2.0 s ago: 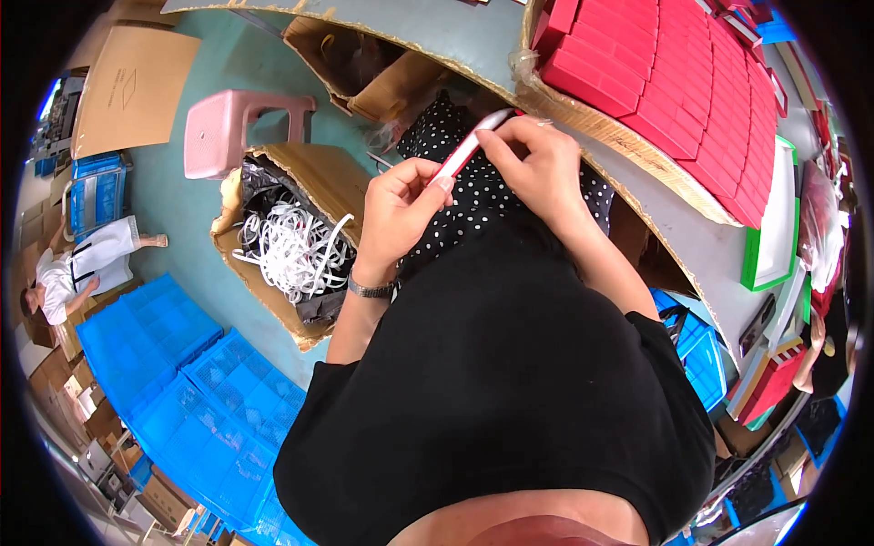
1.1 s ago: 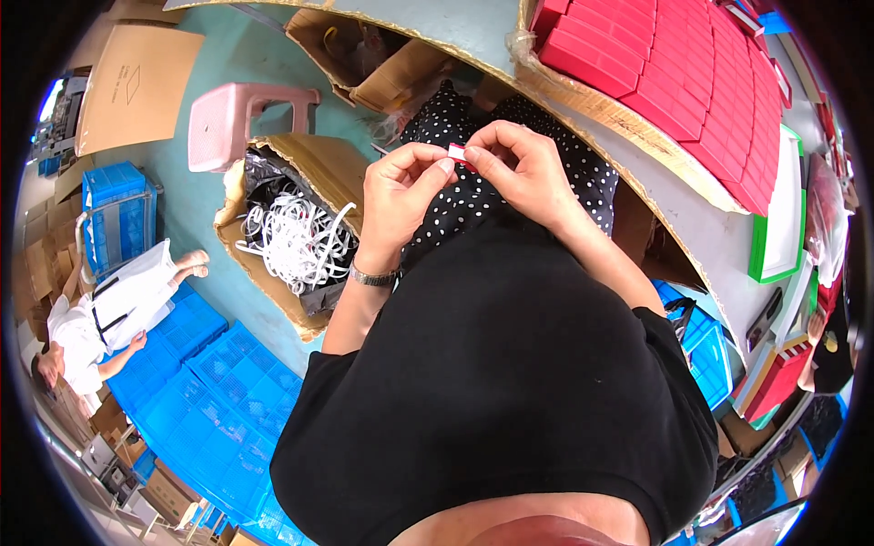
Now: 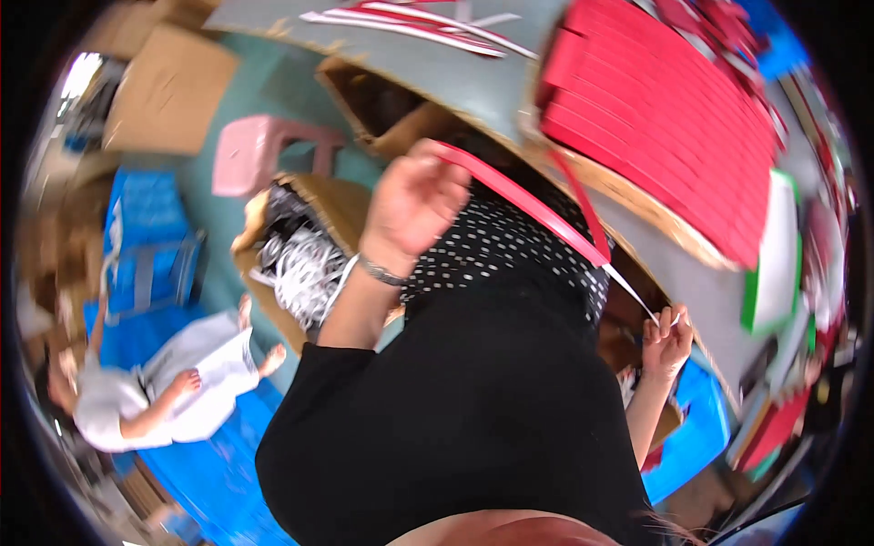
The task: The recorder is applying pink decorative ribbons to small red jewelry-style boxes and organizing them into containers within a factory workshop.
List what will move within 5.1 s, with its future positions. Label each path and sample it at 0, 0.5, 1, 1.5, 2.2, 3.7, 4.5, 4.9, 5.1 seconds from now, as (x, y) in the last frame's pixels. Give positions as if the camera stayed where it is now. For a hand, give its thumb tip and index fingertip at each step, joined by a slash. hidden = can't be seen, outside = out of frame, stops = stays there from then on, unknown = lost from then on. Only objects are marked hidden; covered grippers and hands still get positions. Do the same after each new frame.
red ribbon strip: (546, 216) (546, 172) (498, 183) (533, 193) (496, 213) (521, 221) (548, 228) (565, 229) (553, 246)
small red jewelry box: hidden hidden outside outside (358, 118) (466, 253) (502, 274) (522, 278) (536, 261)
left hand: (423, 159)/(432, 147) (509, 160)/(517, 160) (445, 74)/(457, 75) outside (362, 126)/(374, 126) (469, 234)/(472, 242) (510, 261)/(507, 264) (524, 272)/(521, 269) (519, 264)/(530, 258)
right hand: (685, 313)/(677, 316) (634, 292)/(650, 280) (519, 191)/(517, 185) (545, 213)/(539, 208) (514, 229)/(509, 225) (530, 243)/(529, 239) (557, 251)/(554, 246) (569, 257)/(568, 252) (553, 269)/(557, 258)

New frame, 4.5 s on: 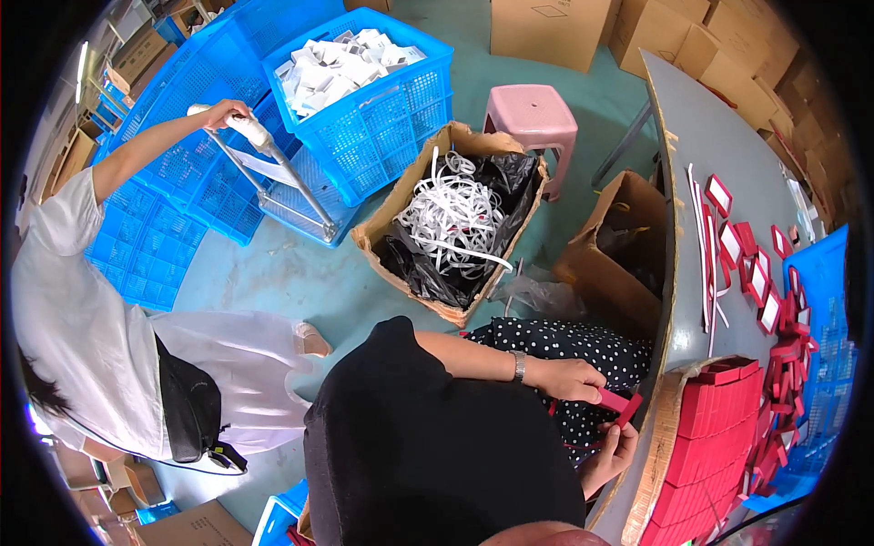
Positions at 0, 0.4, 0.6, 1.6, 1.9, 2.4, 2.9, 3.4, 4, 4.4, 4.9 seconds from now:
red ribbon strip: (628, 411) (632, 422) (610, 421) outside outside outside outside outside outside (533, 537) (533, 521)
small red jewelry box: (612, 401) (614, 416) (615, 417) (561, 542) outside outside outside outside outside (565, 535) (558, 531)
left hand: (595, 399)/(584, 397) (587, 413)/(582, 409) (583, 405)/(583, 410) (573, 510)/(564, 508) (571, 530)/(558, 526) (580, 534)/outside (558, 530)/(544, 536) (549, 537)/(545, 537) (539, 527)/(541, 524) (540, 510)/(546, 509) (535, 505)/(542, 505)
right hand: (617, 426)/(616, 421) (616, 435)/(616, 432) (595, 430)/(602, 429) outside outside outside outside outside outside outside/(516, 537) (529, 526)/(513, 524)

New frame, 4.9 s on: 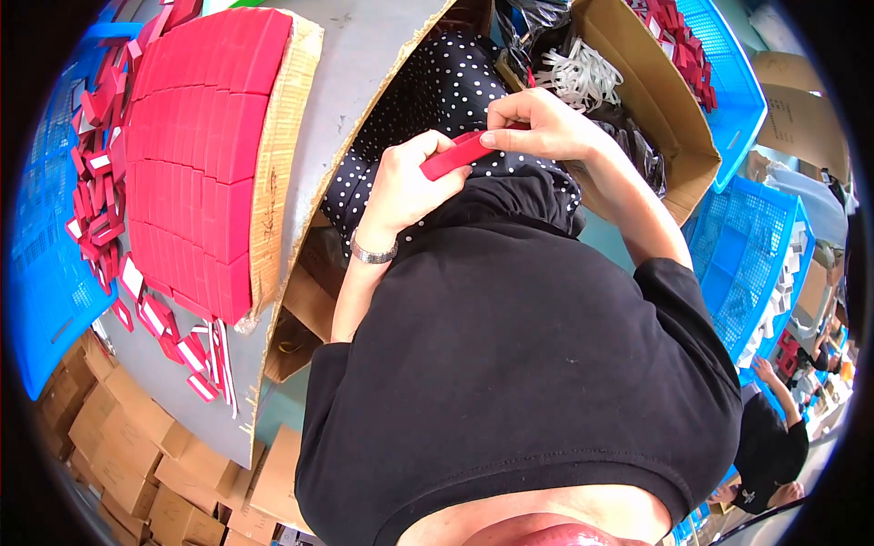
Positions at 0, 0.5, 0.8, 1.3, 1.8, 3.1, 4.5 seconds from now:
red ribbon strip: (474, 142) (474, 142) (474, 143) (475, 139) (461, 140) (537, 169) (522, 175)
small red jewelry box: (449, 158) (448, 160) (448, 160) (447, 155) (432, 144) (498, 160) (439, 192)
left hand: (464, 169)/(454, 156) (463, 171)/(452, 158) (463, 172)/(451, 159) (458, 154)/(452, 157) (443, 149)/(432, 154) (501, 163)/(482, 168) (404, 206)/(407, 196)
right hand: (486, 144)/(504, 143) (486, 142)/(506, 140) (485, 143)/(499, 141) (486, 140)/(501, 138) (489, 143)/(481, 135) (555, 186)/(544, 162) (562, 169)/(575, 174)

